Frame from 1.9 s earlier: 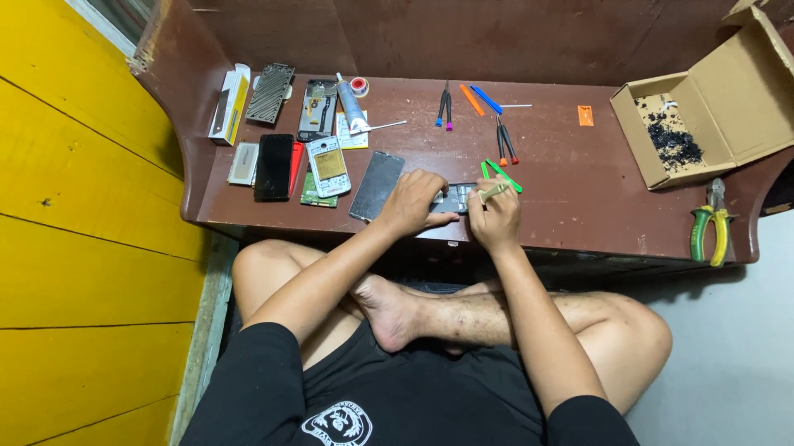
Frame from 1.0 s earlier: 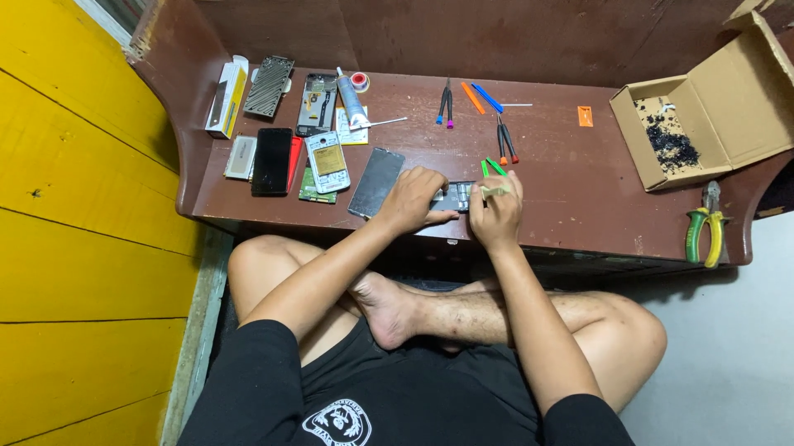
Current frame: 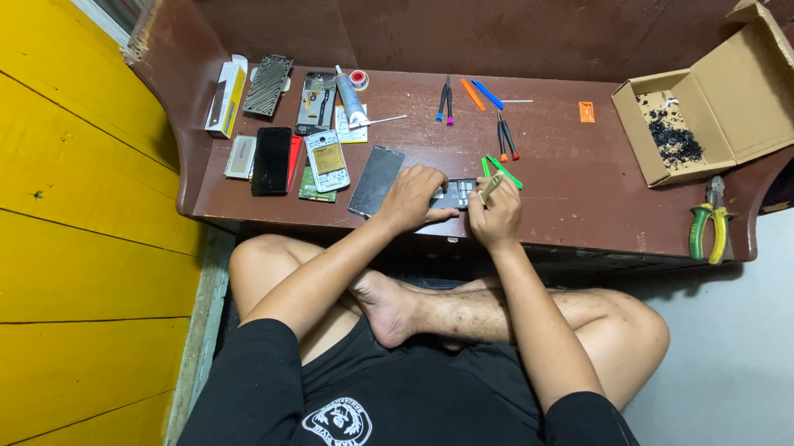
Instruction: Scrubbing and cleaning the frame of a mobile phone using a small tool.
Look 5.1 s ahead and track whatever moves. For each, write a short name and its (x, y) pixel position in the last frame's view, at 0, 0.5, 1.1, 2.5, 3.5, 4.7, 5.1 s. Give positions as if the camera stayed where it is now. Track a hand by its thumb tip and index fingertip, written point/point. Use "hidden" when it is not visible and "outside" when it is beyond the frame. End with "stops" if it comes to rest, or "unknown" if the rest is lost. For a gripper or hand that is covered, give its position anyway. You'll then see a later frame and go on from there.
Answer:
black phone frame: (453, 195) (453, 195) (450, 195) (442, 171) (460, 175) stops
pale green toothbrush: (490, 187) (491, 189) (490, 191) (498, 207) (514, 178) (505, 200) (503, 198)
left hand: (457, 215)/(443, 188) (457, 215)/(443, 187) (457, 215)/(443, 188) (438, 178)/(432, 168) (447, 177)/(455, 161) (447, 178)/(453, 163) (452, 182)/(456, 164)
right hand: (470, 189)/(474, 196) (471, 186)/(476, 194) (465, 187)/(469, 192) (480, 185)/(480, 174) (484, 159)/(484, 148) (463, 201)/(462, 196) (477, 180)/(477, 172)

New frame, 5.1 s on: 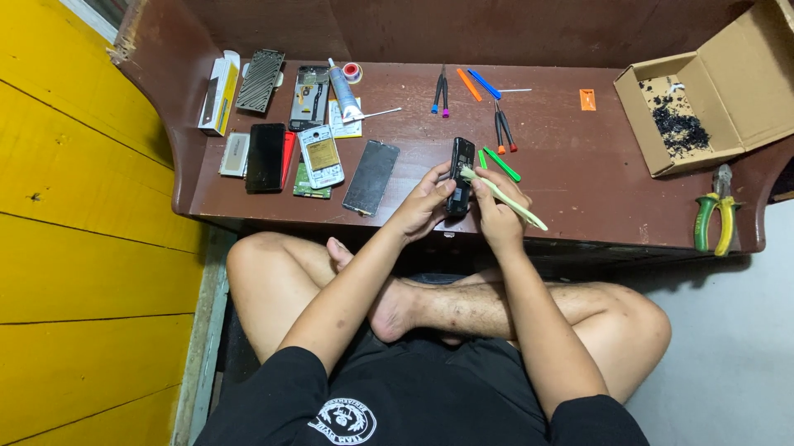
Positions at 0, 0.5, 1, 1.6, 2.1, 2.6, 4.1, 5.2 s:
black phone frame: (460, 177) (462, 179) (462, 178) (461, 178) (462, 180) (463, 181) (458, 191) (435, 185)
left hand: (451, 181)/(455, 162) (454, 184)/(457, 162) (455, 185)/(457, 164) (454, 184)/(455, 164) (457, 186)/(459, 164) (461, 188)/(461, 165) (463, 201)/(456, 168) (427, 177)/(447, 165)

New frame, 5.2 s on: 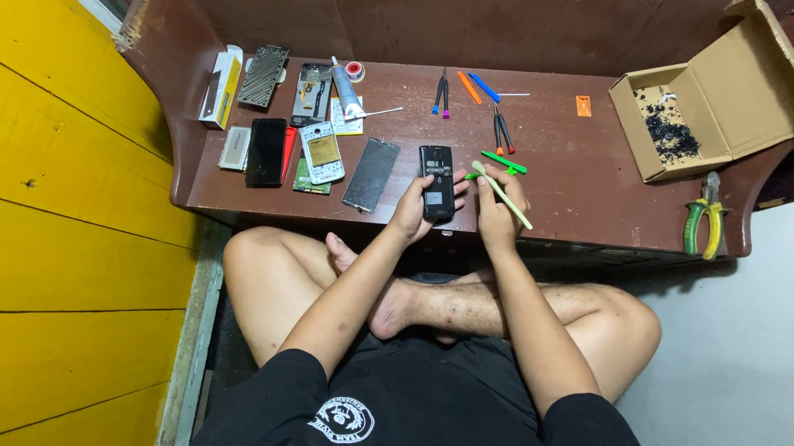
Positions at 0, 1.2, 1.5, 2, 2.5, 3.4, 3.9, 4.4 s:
pale green toothbrush: (502, 195) (490, 206) (490, 206) (466, 221) (459, 222) (454, 216) (453, 220) (470, 201)
left hand: (429, 176)/(449, 164) (425, 167)/(446, 172) (425, 167)/(447, 169) (433, 165)/(442, 165) (431, 165)/(448, 178) (429, 153)/(439, 182) (426, 163)/(448, 168) (430, 166)/(455, 175)
right hand: (481, 178)/(486, 173) (472, 190)/(465, 185) (468, 188)/(462, 181) (446, 205)/(446, 198) (441, 202)/(439, 196) (438, 198)/(434, 197) (437, 214)/(437, 214) (461, 188)/(454, 186)

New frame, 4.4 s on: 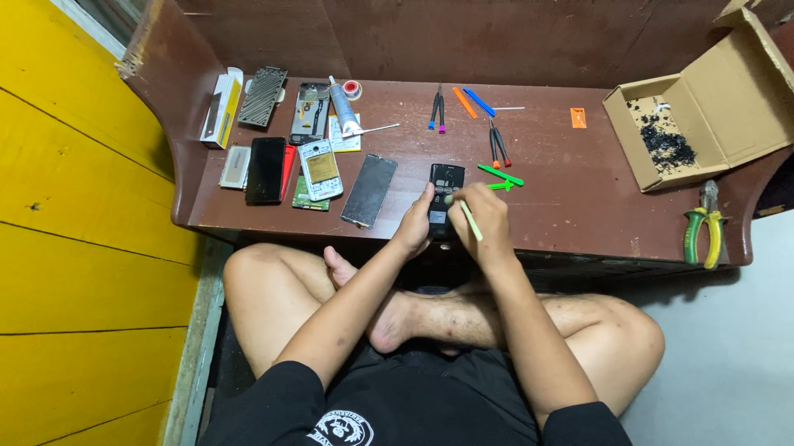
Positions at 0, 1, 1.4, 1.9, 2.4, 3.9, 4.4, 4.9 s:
pale green toothbrush: (468, 216) (466, 234) (492, 223) (488, 219) (495, 218) (485, 222) (484, 217) (479, 217)
left hand: (428, 181)/(453, 189) (430, 187)/(455, 195) (432, 184)/(455, 192) (439, 187)/(460, 198) (437, 184)/(460, 200) (430, 187)/(452, 195) (445, 186)/(455, 190) (446, 196)/(430, 177)
right hand: (459, 203)/(451, 201) (443, 209)/(436, 209) (468, 206)/(466, 199) (465, 198)/(463, 193) (470, 195)/(468, 190) (462, 203)/(464, 191) (468, 194)/(475, 179) (467, 192)/(473, 178)

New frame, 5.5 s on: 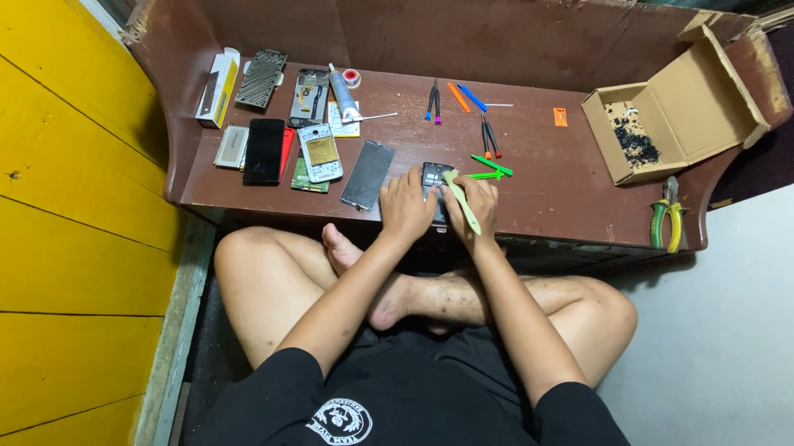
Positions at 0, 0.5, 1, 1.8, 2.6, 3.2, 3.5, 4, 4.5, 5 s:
pale green toothbrush: (462, 202) (457, 206) (472, 205) (459, 195) (445, 212) (456, 207) stops
left hand: (433, 191)/(420, 169) (437, 230)/(433, 176) (444, 236)/(435, 172) (443, 235)/(429, 170) (441, 236)/(430, 171) (443, 234)/(435, 175) stops
right hand: (442, 188)/(454, 181) (439, 191)/(446, 192) (447, 189)/(450, 198) (442, 187)/(439, 183) (433, 202)/(429, 192) (445, 192)/(438, 185) (445, 201)/(435, 194) (445, 196)/(436, 192) (447, 192)/(439, 183) (449, 192)/(441, 185)

